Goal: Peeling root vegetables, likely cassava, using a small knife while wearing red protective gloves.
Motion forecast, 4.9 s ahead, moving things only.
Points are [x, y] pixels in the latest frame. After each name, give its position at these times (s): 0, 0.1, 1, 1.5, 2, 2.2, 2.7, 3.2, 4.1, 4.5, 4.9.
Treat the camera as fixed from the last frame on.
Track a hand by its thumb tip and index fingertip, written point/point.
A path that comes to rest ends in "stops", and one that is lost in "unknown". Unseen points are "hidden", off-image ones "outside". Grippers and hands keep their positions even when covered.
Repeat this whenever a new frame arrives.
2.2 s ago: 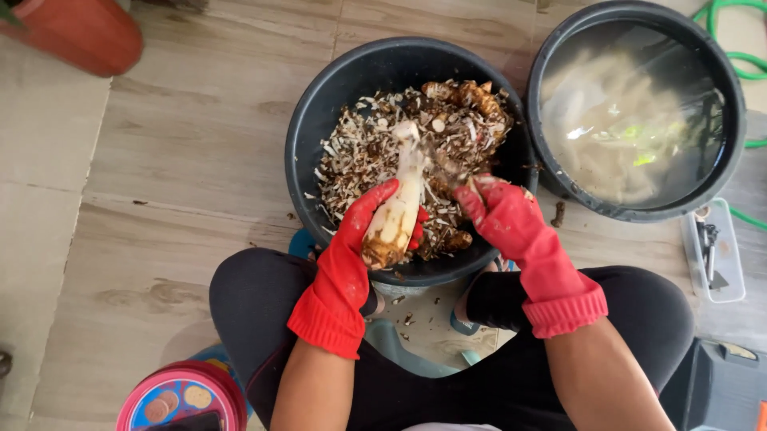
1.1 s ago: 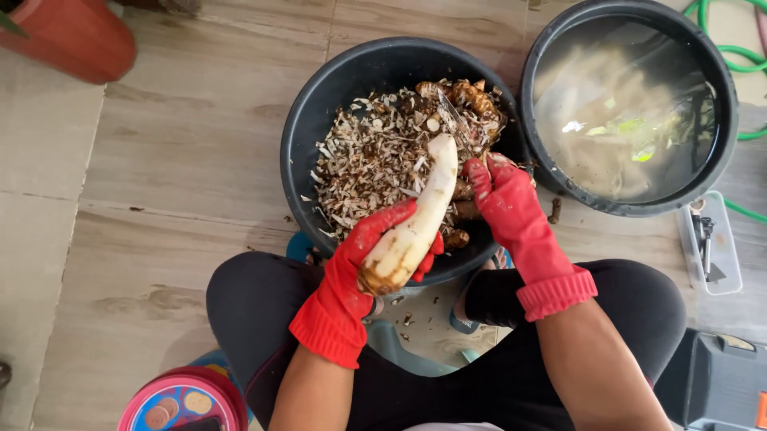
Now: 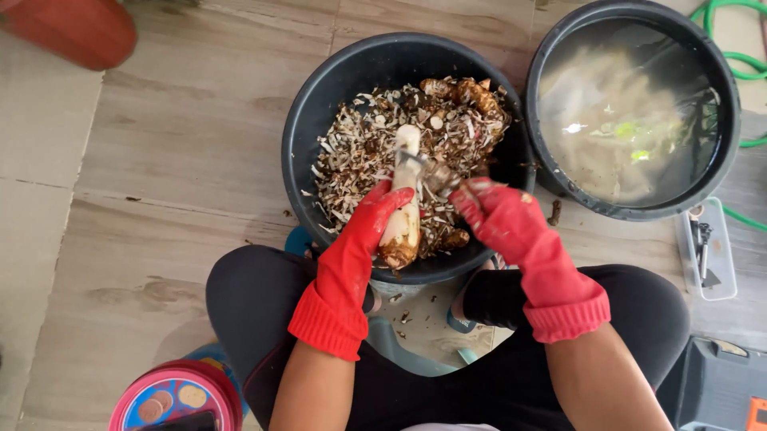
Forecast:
long peeled white root: [405, 196] [406, 199] [380, 174] [388, 178] [401, 183] [389, 169] [395, 172] [376, 165] [420, 226] [402, 209] [399, 197]
small yellow-handled knife: [436, 172] [436, 176] [456, 152] [411, 191] [429, 165] [410, 200] [409, 200] [443, 192] [468, 164] [427, 196] [426, 197]
left hand: [428, 193]/[419, 182] [433, 198]/[418, 183] [381, 169]/[390, 176] [376, 216]/[393, 223] [382, 174]/[405, 177] [385, 168]/[407, 168] [386, 176]/[400, 170] [386, 166]/[368, 143] [450, 242]/[432, 193] [423, 216]/[407, 175] [408, 210]/[390, 167]
right hand: [455, 199]/[459, 189] [450, 200]/[458, 190] [465, 172]/[442, 186] [427, 213]/[429, 215] [438, 199]/[435, 199] [433, 222]/[431, 222] [435, 215]/[436, 217] [457, 185]/[427, 217] [457, 173]/[456, 166] [431, 219]/[433, 196] [439, 223]/[449, 218]

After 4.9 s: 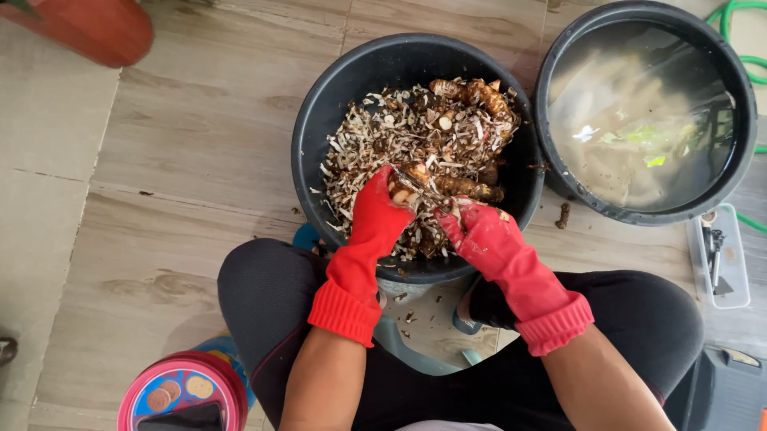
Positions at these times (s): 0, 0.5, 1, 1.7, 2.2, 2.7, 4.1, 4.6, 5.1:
long peeled white root: [404, 196] [403, 194] [429, 204] [412, 211] [407, 214] [400, 212] [396, 199] [406, 194] [407, 192]
small yellow-handled knife: [431, 196] [432, 195] [447, 217] [423, 174] [434, 170] [413, 191] [436, 166] [427, 182] [429, 177]
left hand: [412, 209]/[396, 166] [403, 203]/[398, 164] [434, 226]/[440, 177] [430, 197]/[409, 160] [433, 224]/[416, 155] [421, 222]/[406, 178] [418, 212]/[389, 153] [420, 216]/[401, 167] [418, 217]/[400, 169]
right hand: [443, 222]/[454, 217] [437, 217]/[454, 231] [430, 209]/[441, 217] [439, 206]/[440, 187] [450, 187]/[448, 178] [429, 213]/[433, 198] [447, 191]/[448, 193] [434, 199]/[437, 189] [448, 197]/[446, 187]

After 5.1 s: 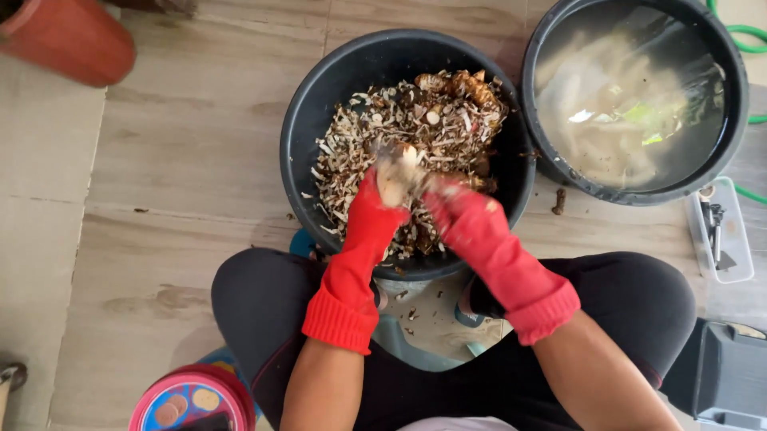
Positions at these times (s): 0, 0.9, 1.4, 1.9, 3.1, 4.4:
long peeled white root: [394, 192] [396, 189] [398, 183] [401, 188] [409, 201] [425, 218]
small yellow-handled knife: [415, 175] [406, 186] [403, 190] [431, 149] [427, 158] [446, 163]
left hand: [407, 217]/[386, 169] [411, 225]/[400, 188] [407, 211]/[393, 181] [410, 215]/[390, 165] [438, 211]/[425, 195] [444, 247]/[434, 197]
right hand: [435, 194]/[433, 183] [422, 203]/[426, 189] [456, 166]/[463, 164] [440, 180]/[439, 175] [439, 182]/[428, 202] [450, 176]/[457, 173]

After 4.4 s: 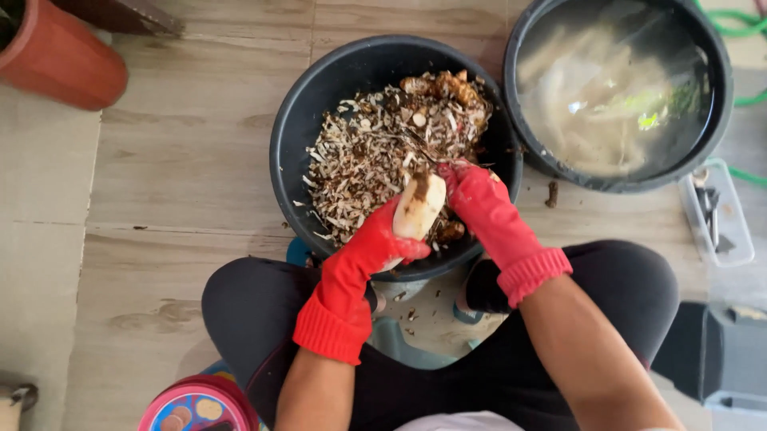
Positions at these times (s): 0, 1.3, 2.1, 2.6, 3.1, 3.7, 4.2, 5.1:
long peeled white root: [413, 218] [396, 196] [387, 193] [387, 199] [393, 198] [393, 199] [397, 197] [402, 226]
small yellow-handled knife: [434, 163] [433, 149] [395, 184] [399, 178] [427, 142] [435, 134] [434, 134] [413, 163]
left hand: [433, 246]/[422, 198] [412, 218]/[388, 186] [403, 220]/[381, 201] [402, 221]/[383, 202] [404, 214]/[381, 181] [405, 215]/[381, 176] [415, 218]/[379, 183] [429, 201]/[405, 172]
right hand: [438, 176]/[446, 173] [443, 167]/[446, 167] [415, 201]/[418, 188] [425, 198]/[426, 188] [455, 166]/[446, 161] [440, 168]/[450, 164] [441, 163]/[450, 161] [422, 184]/[415, 193]

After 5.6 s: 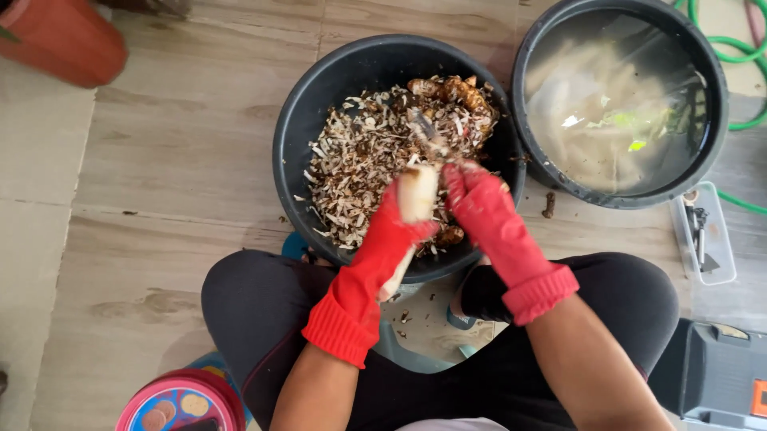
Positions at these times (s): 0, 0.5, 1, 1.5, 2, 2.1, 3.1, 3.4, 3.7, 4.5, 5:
long peeled white root: [411, 220] [392, 205] [402, 198] [402, 197] [403, 193] [402, 192] [398, 216] [393, 202] [396, 201] [399, 190] [396, 187]
small yellow-handled knife: [436, 144] [410, 174] [422, 150] [429, 151] [419, 162] [439, 152] [428, 152] [401, 181] [401, 184] [430, 151] [454, 151]
left hand: [435, 226]/[405, 179] [418, 216]/[389, 170] [411, 216]/[388, 165] [410, 214]/[389, 169] [399, 212]/[381, 166] [396, 213]/[380, 165] [419, 212]/[386, 170] [401, 216]/[389, 190] [404, 217]/[385, 182] [404, 212]/[378, 161] [403, 210]/[378, 157]
right hand: [442, 183]/[451, 175] [442, 189]/[443, 187] [436, 188]/[441, 182] [436, 179]/[441, 180] [426, 199]/[437, 216] [438, 184]/[446, 199] [429, 186]/[435, 181] [419, 202]/[414, 196] [434, 187]/[423, 182] [460, 175]/[451, 182] [448, 172]/[442, 185]

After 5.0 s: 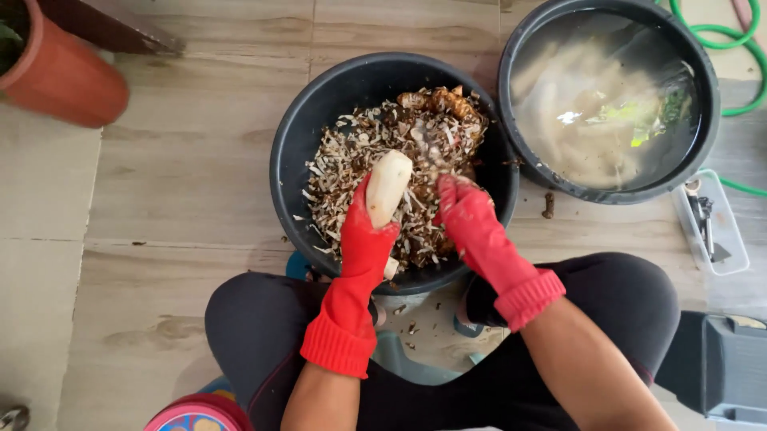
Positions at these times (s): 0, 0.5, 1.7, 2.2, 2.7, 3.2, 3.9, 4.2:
long peeled white root: [385, 201] [378, 202] [515, 169] hidden hidden hidden hidden hidden
small yellow-handled knife: [439, 162] [403, 180] [461, 104] [452, 146] [394, 148] [491, 100] [511, 103] [502, 87]
long brown unpeeled root: [453, 196] [453, 196] [453, 196] [453, 196] [453, 196] [453, 196] [460, 195] [415, 179]
left hand: [393, 223]/[365, 173] [385, 218]/[361, 182] [519, 176]/[508, 166] [457, 196]/[454, 190] [391, 236]/[386, 234] [412, 211]/[409, 193] [448, 215]/[445, 196] [421, 160]/[406, 164]
right hand: [434, 182]/[430, 195] [423, 202]/[419, 221] [442, 138]/[449, 140] outside [468, 141]/[453, 136] [523, 135]/[524, 175] [542, 144]/[542, 140] [509, 130]/[510, 136]

